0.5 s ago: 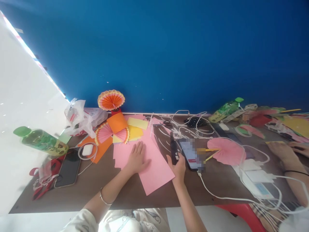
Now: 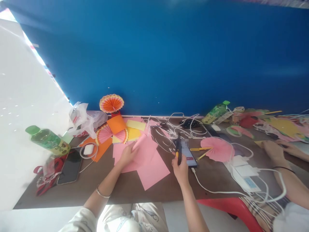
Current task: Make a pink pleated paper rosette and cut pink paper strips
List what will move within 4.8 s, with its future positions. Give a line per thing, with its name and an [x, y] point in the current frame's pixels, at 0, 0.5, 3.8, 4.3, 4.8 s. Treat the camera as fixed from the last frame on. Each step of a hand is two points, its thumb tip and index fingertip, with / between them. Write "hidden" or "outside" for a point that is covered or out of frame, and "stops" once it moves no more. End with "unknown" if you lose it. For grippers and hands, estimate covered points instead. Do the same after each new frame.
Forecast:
pink paper sheet with fold creases: [150, 163] [130, 154] [136, 158] [153, 143] [152, 144]
black and yellow cutting tool: [179, 150] [171, 144] [168, 142] stops
left hand: [138, 147]/[138, 143] [120, 140]/[124, 141] [125, 154]/[129, 155] unknown
right hand: [176, 155]/[175, 152] [169, 151]/[168, 144] [143, 148]/[144, 151] [160, 148]/[160, 150] [161, 148]/[161, 149]

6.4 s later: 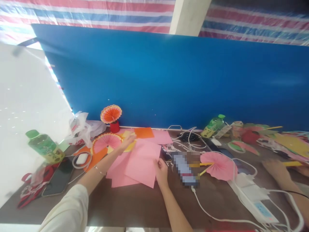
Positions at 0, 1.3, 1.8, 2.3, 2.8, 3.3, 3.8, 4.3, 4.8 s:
pink paper sheet with fold creases: [143, 162] [132, 162] [134, 151] [133, 155] [133, 156] [133, 155] [133, 156] [133, 159] [132, 167]
left hand: [134, 137]/[133, 131] [124, 155]/[123, 146] [121, 151]/[126, 150] [123, 151]/[122, 155] [121, 150]/[117, 156] [121, 150]/[116, 156] [121, 150]/[116, 156] [121, 151]/[124, 153] [126, 162]/[117, 165]
right hand: [154, 160]/[153, 163] [137, 161]/[137, 156] [142, 154]/[143, 155] [144, 152]/[145, 152] [143, 152]/[144, 153] [143, 152]/[144, 153] [143, 152]/[144, 154] [142, 153]/[144, 156] [141, 156]/[142, 158]

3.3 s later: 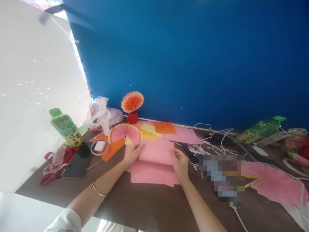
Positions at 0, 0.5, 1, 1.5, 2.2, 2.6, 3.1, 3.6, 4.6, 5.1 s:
pink paper sheet with fold creases: [157, 151] [157, 152] [157, 156] [156, 165] [157, 155] [158, 156] [159, 157] [159, 155] [157, 149] [157, 146]
left hand: [143, 144]/[137, 149] [143, 143]/[137, 149] [144, 144]/[146, 147] [149, 158]/[138, 159] [148, 150]/[137, 154] [149, 152]/[138, 154] [149, 153]/[139, 157] [148, 151]/[140, 157] [148, 148]/[140, 154] [146, 147]/[139, 153]
right hand: [170, 150]/[170, 151] [170, 150]/[170, 152] [169, 151]/[169, 155] [167, 154]/[167, 156] [170, 150]/[170, 150] [174, 149]/[172, 148] [176, 149]/[173, 148] [173, 149]/[171, 151] [167, 150]/[166, 153] [164, 151]/[165, 156]

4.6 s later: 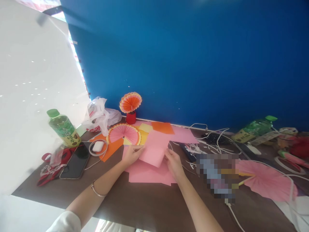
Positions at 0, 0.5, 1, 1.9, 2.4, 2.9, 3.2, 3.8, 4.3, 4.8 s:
pink paper sheet with fold creases: [155, 149] [155, 146] [154, 143] [147, 138] [144, 137] [142, 137] [142, 137] stops
black and yellow cutting tool: [188, 153] [188, 153] [188, 153] [188, 150] [185, 158] [179, 170] [171, 167] [170, 166] [166, 160] [167, 159]
left hand: [145, 148]/[138, 154] [144, 147]/[138, 153] [143, 145]/[140, 152] [139, 141]/[141, 144] [138, 140]/[138, 144] [137, 140]/[137, 144] [137, 140]/[137, 143] [139, 141]/[139, 145] [140, 142]/[138, 147] [142, 143]/[141, 148]
right hand: [164, 150]/[164, 153] [162, 151]/[162, 155] [162, 151]/[163, 161] [186, 150]/[188, 150] [191, 163]/[187, 160] [177, 174]/[179, 164] [175, 173]/[175, 165] [173, 170]/[176, 162] [167, 166]/[170, 161] [169, 165]/[172, 159]

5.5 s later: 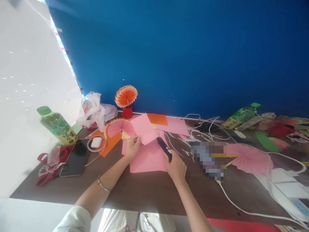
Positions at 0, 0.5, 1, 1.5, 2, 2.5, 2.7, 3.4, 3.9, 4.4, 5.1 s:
pink paper sheet with fold creases: [144, 129] [144, 130] [141, 127] [150, 134] [150, 136] [149, 135] [149, 136] [150, 135] [156, 143] [152, 163] [147, 156]
black and yellow cutting tool: [165, 150] [173, 154] [184, 141] [179, 134] [178, 133] [188, 131] [188, 133] [181, 135] [184, 136] stops
left hand: [141, 137]/[139, 143] [141, 136]/[140, 141] [137, 134]/[137, 137] [143, 138]/[142, 142] [143, 139]/[141, 144] [143, 138]/[141, 144] [143, 139]/[141, 143] [143, 139]/[141, 144] [139, 135]/[142, 134] [148, 148]/[150, 150] [143, 143]/[144, 145]
right hand: [167, 154]/[169, 151] [176, 159]/[177, 153] [181, 146]/[186, 142] [169, 132]/[166, 130] [175, 135]/[180, 134] [191, 132]/[186, 134] [186, 133]/[184, 135] [179, 137]/[181, 134] [163, 138]/[162, 138] [153, 149]/[151, 154] [163, 146]/[164, 150]

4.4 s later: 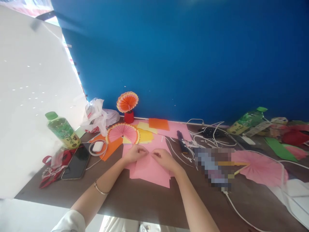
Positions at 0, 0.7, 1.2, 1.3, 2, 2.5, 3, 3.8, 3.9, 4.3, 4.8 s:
pink paper sheet with fold creases: [152, 169] [147, 161] [152, 160] [152, 160] [163, 151] [153, 142] [146, 142] [152, 138] [151, 136] [141, 126] [137, 124]
black and yellow cutting tool: [182, 142] [182, 142] [182, 142] [182, 142] [182, 142] [182, 142] [182, 142] [182, 142] [182, 142] [181, 139] [176, 150]
left hand: [148, 153]/[150, 155] [143, 147]/[144, 150] [144, 148]/[146, 150] [145, 151]/[147, 154] [140, 150]/[144, 152] [144, 144]/[141, 139] [138, 140]/[137, 140] [136, 141]/[135, 140] [135, 140]/[134, 139] [128, 136]/[126, 133] [123, 133]/[121, 130]
right hand: [153, 154]/[151, 159] [164, 151]/[164, 155] [156, 146]/[156, 148] [156, 146]/[155, 148] [174, 140]/[173, 139] [167, 142]/[166, 137] [149, 156]/[153, 138] [168, 141]/[167, 140] [172, 140]/[172, 138] [181, 142]/[182, 140] [184, 140]/[181, 140]

